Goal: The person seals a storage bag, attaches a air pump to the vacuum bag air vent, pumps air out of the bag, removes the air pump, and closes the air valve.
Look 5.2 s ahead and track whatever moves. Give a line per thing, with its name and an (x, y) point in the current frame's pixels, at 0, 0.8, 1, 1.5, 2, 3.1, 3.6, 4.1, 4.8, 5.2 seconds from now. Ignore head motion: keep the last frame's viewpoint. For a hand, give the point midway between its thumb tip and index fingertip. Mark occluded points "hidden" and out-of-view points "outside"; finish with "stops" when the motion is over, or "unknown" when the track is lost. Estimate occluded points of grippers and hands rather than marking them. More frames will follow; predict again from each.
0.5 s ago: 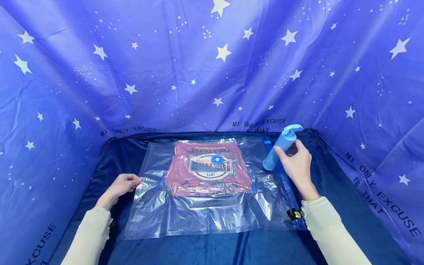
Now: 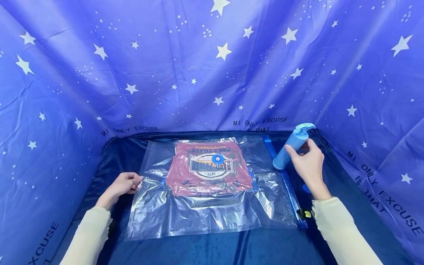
light blue hand air pump: (291, 146) (304, 149) (307, 150) (315, 152) stops
right hand: (299, 143) (312, 146) (316, 147) (324, 149) (327, 149) (325, 150) (320, 177) (311, 188) stops

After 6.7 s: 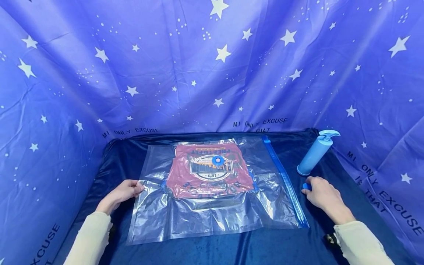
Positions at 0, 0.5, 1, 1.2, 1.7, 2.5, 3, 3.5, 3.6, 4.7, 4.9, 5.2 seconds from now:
round blue valve cap: (306, 186) (305, 184) (302, 182) (301, 181) (299, 178) (292, 177) (289, 176) (285, 174) (284, 173) (274, 167) (273, 167) (270, 165)
right hand: (312, 188) (311, 185) (308, 183) (307, 183) (305, 180) (298, 179) (295, 178) (291, 175) (290, 174) (279, 168) (277, 168) (275, 166)

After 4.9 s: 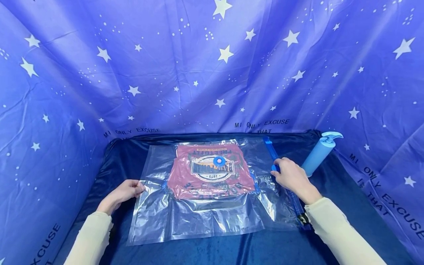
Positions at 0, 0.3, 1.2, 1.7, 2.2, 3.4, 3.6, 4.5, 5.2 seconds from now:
round blue valve cap: (274, 168) (272, 166) (265, 162) (259, 162) (251, 162) (241, 162) (241, 162) (231, 160) (220, 159)
right hand: (278, 169) (276, 167) (269, 164) (263, 163) (257, 163) (245, 163) (245, 163) (234, 161) (224, 160)

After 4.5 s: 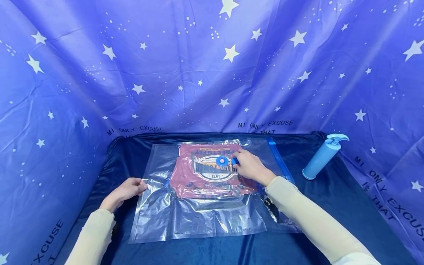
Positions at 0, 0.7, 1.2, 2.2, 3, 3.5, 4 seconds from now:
round blue valve cap: (235, 160) (223, 159) stops
right hand: (238, 161) (227, 160) (225, 161) (227, 163) (224, 161) (226, 163) (228, 163)

